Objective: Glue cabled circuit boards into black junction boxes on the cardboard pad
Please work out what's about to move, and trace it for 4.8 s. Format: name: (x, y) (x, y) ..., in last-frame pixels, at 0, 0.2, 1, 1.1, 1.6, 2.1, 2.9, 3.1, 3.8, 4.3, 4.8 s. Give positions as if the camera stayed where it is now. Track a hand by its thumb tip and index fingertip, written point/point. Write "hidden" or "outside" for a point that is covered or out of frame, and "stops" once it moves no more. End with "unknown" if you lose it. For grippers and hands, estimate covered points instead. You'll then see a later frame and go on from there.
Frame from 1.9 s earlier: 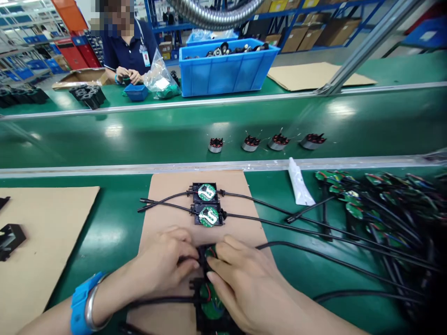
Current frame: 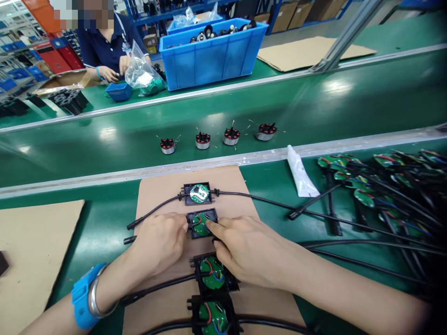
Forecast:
black junction box with cabled circuit board: (203, 223) (202, 225) (205, 225) (206, 225) (210, 224) (212, 224) (214, 225) (213, 226) (208, 233) stops
left hand: (184, 224)/(180, 237) (181, 224)/(178, 234) (182, 239)/(198, 220) (186, 232)/(198, 221) (196, 239)/(205, 239) (195, 239)/(214, 226) (196, 243)/(218, 231) (192, 245)/(220, 227) (173, 203)/(171, 198) (176, 195)/(180, 198) (177, 195)/(180, 198)
right hand: (221, 241)/(208, 228) (222, 242)/(209, 228) (228, 244)/(216, 233) (233, 244)/(219, 227) (231, 243)/(235, 249) (233, 225)/(238, 234) (232, 225)/(231, 232) (233, 225)/(234, 231) (230, 194)/(227, 187) (222, 193)/(220, 198) (218, 190)/(201, 190)

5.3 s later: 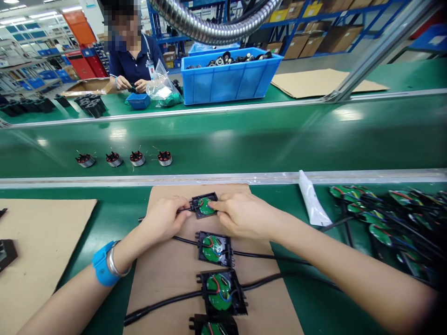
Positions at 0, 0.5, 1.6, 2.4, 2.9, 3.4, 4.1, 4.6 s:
black junction box with cabled circuit board: (205, 206) (207, 219) (209, 218) (211, 220) (214, 221) (207, 224) (196, 226) (204, 227)
black junction box with cabled circuit board: (221, 292) (221, 292) (221, 292) (221, 292) (221, 292) (221, 292) (221, 292) (203, 276)
black junction box with cabled circuit board: (215, 327) (215, 327) (215, 327) (215, 327) (215, 327) (215, 327) (215, 327) (226, 328)
left hand: (188, 212)/(189, 213) (183, 223)/(188, 227) (199, 235)/(211, 230) (198, 237)/(210, 228) (198, 235)/(217, 218) (188, 222)/(205, 215) (180, 236)/(182, 237) (162, 307)/(168, 288)
right hand: (221, 212)/(209, 207) (223, 229)/(213, 224) (235, 226)/(237, 234) (230, 219)/(234, 226) (232, 219)/(224, 216) (232, 218)/(222, 215) (204, 257)/(196, 234) outside/(286, 319)

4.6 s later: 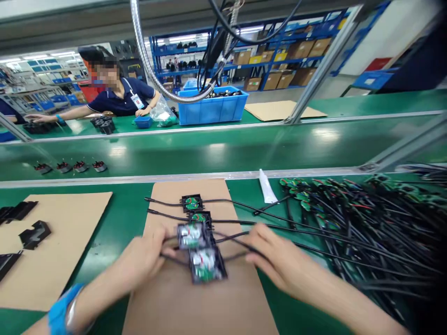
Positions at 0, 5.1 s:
left hand: (164, 250)/(168, 241) outside

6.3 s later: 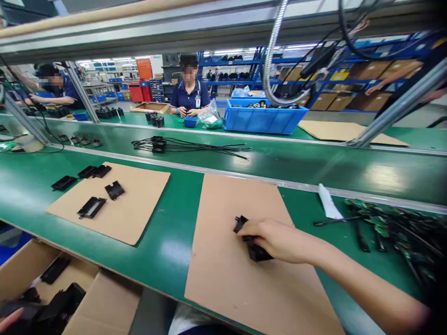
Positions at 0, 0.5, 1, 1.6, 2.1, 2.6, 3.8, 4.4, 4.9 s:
black plastic junction box: hidden (201, 262) (246, 195) (250, 184) (247, 183) (258, 193) stops
black plastic junction box: hidden (221, 223) (260, 207) (248, 199) (255, 201) (263, 208) stops
black plastic junction box: hidden hidden hidden (260, 214) (260, 218) (264, 222) hidden (267, 225) (267, 225)
black plastic junction box: hidden (258, 217) (264, 235) (266, 235) (265, 239) (266, 234) hidden (270, 244) (270, 244)
black plastic junction box: hidden (252, 233) (271, 261) (273, 261) (272, 263) (274, 249) hidden (289, 275) (289, 275)
round green circuit board with cables: hidden hidden hidden hidden hidden hidden hidden outside (361, 155)

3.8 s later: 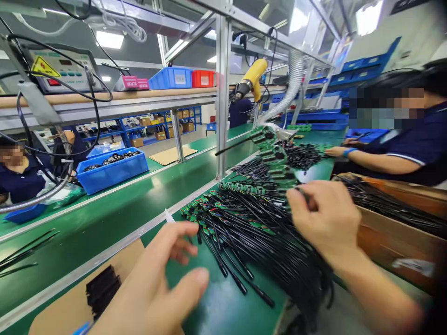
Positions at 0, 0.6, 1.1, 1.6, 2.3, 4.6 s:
round green circuit board with cables: (271, 151) hidden hidden hidden hidden outside
left hand: (199, 271)/(195, 232) (122, 305)/(148, 273) unknown
right hand: (289, 194)/(290, 192) outside outside/(152, 240) (140, 280)/(132, 257) (58, 311)/(84, 260) (131, 319)/(128, 301)

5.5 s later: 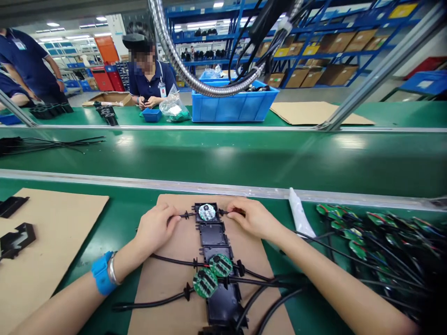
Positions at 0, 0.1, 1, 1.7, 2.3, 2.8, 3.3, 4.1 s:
round green circuit board with cables: (221, 265) (221, 265) (220, 236) (212, 233) stops
round green circuit board with cables: (205, 282) (205, 282) (205, 282) (213, 291) (218, 264) stops
round green circuit board with cables: hidden hidden outside outside outside outside (231, 314) (225, 316)
left hand: (177, 215)/(176, 217) (178, 221)/(179, 218) (190, 235)/(191, 234) (181, 301)/(191, 298) (183, 262)/(194, 260) outside (194, 300)/(199, 294) outside
right hand: (231, 212)/(232, 214) (232, 215)/(232, 218) (241, 240)/(240, 234) (243, 287)/(241, 293) (249, 267)/(246, 269) outside (252, 302)/(257, 311) outside

